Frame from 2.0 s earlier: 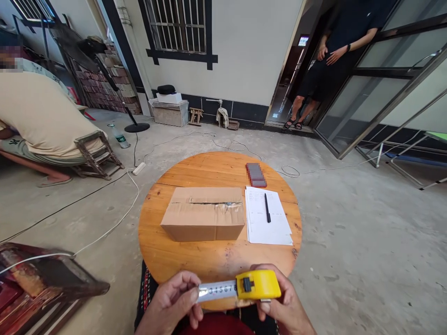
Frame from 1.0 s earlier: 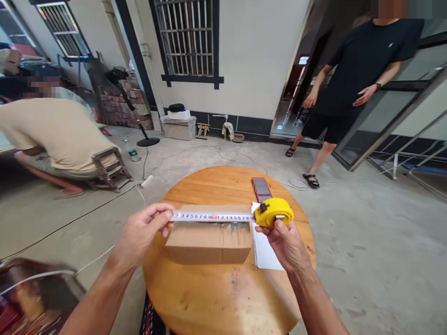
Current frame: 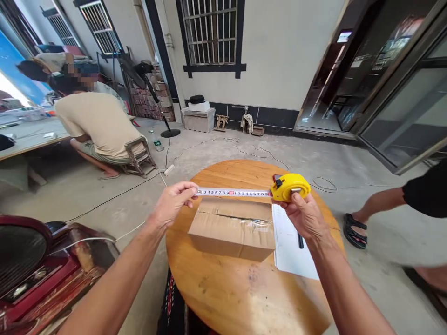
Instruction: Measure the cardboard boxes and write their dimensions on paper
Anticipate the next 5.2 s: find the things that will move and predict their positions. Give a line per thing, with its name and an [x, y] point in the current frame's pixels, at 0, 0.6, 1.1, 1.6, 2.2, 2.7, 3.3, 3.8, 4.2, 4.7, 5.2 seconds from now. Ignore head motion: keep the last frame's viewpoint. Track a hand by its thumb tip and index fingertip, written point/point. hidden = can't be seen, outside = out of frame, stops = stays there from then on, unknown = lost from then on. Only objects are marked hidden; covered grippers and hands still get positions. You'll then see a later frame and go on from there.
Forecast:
yellow tape measure: [291, 188] [289, 201] [291, 210] [288, 204] [294, 207] [295, 208] [294, 211] [300, 214] [296, 215] [281, 214] [291, 216]
left hand: [200, 189]/[198, 191] [205, 198]/[205, 199] [203, 199]/[202, 200] [205, 202]/[202, 202] stops
right hand: [291, 191]/[288, 181] [291, 206]/[288, 194] [289, 213]/[289, 202] [289, 207]/[287, 198] [297, 212]/[292, 201] [296, 214]/[291, 204] [294, 224]/[281, 206] [304, 229]/[287, 201] [305, 223]/[285, 207] [278, 226]/[281, 220] [292, 222]/[291, 226]

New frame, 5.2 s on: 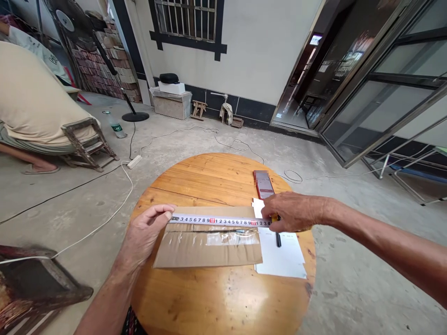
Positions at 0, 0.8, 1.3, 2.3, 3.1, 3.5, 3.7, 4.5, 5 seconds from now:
yellow tape measure: [274, 221] [295, 224] [293, 223] outside outside outside outside outside outside
brown cardboard box: [210, 237] [210, 237] [210, 237] [209, 243] [230, 264] [233, 268] [227, 258] [233, 269] [233, 266]
left hand: [173, 211]/[172, 211] [173, 211]/[170, 211] [174, 208]/[173, 210] [171, 281]/[162, 218] [192, 309]/[173, 261] [199, 314]/[173, 270] [199, 302]/[170, 258] [206, 319]/[175, 289] [204, 318]/[168, 280]
right hand: [275, 226]/[273, 229] [264, 225]/[270, 226] [262, 217]/[270, 221] [284, 327]/outside [277, 316]/[289, 331] [262, 329]/outside [261, 332]/outside [277, 312]/outside [272, 317]/outside

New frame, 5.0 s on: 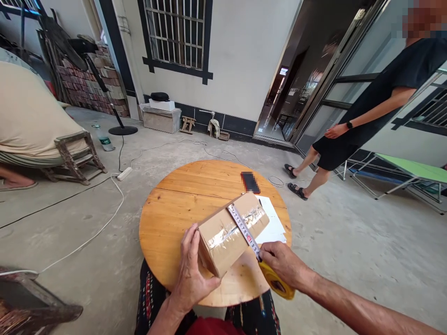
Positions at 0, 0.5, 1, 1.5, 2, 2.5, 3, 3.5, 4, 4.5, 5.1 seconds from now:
yellow tape measure: [277, 281] [262, 296] [257, 295] [246, 313] [263, 309] [260, 301] [261, 312] [260, 312] [255, 315] [252, 312] [262, 322]
brown cardboard box: [233, 233] [227, 232] [221, 231] stops
right hand: [261, 255]/[267, 266] [247, 271]/[257, 287] [238, 265]/[247, 285] [237, 294]/[235, 308] [246, 292]/[247, 311] [245, 290]/[246, 296] [240, 291]/[240, 300] [242, 289]/[238, 300] [236, 289]/[230, 300] [234, 289]/[230, 300] [241, 295]/[249, 313]

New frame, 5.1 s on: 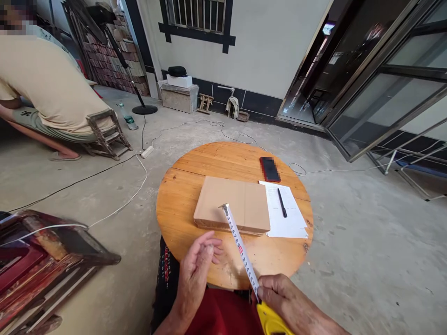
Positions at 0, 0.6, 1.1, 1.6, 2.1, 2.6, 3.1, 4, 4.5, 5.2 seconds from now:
yellow tape measure: [274, 322] [261, 318] [248, 269] [239, 232] [231, 203] [204, 183] stops
brown cardboard box: [232, 205] [232, 205] [232, 205] [232, 205] [232, 205] [232, 207] [203, 186] stops
black pen: [281, 202] [281, 202] [281, 202] [281, 202] [281, 202] [281, 202] [281, 202] [300, 204] [308, 210] [274, 231]
left hand: [210, 243]/[214, 234] [218, 255]/[209, 241] [231, 282]/[236, 269] [194, 252]/[197, 240] [194, 236]/[193, 225] [202, 222]/[193, 210] unknown
right hand: [252, 288]/[259, 307] [262, 326]/[244, 299] unknown

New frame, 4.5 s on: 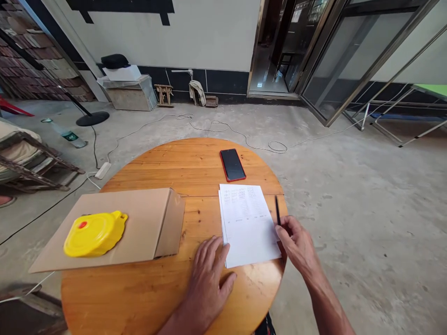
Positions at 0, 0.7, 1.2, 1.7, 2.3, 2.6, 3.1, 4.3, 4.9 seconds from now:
black pen: [278, 213] [240, 252] [235, 255] [241, 241] [237, 208] [244, 201] [261, 188] [255, 194] [265, 204]
white paper sheets: [248, 223] [247, 220] [247, 220] [247, 222] [249, 225] [238, 239] stops
left hand: [225, 267]/[230, 245] [233, 293]/[242, 276] [233, 292]/[242, 276] [233, 268]/[245, 258] [237, 261]/[246, 260] [236, 261]/[245, 261] [237, 260]/[246, 259] [233, 256]/[242, 258] [228, 271]/[233, 273]
right hand: [279, 227]/[281, 231] [261, 246]/[255, 256] [251, 254]/[252, 259] [247, 246]/[248, 257] [244, 211]/[240, 205] [249, 206]/[245, 200] [259, 193]/[253, 189] [257, 197]/[249, 193] [272, 215]/[264, 207]

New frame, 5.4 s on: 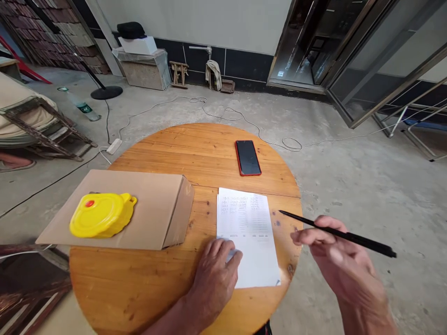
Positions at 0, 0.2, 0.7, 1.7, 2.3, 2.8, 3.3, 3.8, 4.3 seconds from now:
black pen: [338, 234] [299, 208] [281, 209] [266, 217] stops
left hand: [226, 263]/[241, 258] [226, 262]/[240, 257] [224, 262]/[239, 256] [242, 252]/[247, 240] stops
right hand: [332, 242]/[316, 227] [311, 202]/[292, 203] [268, 204]/[268, 207] [249, 212]/[245, 215] stops

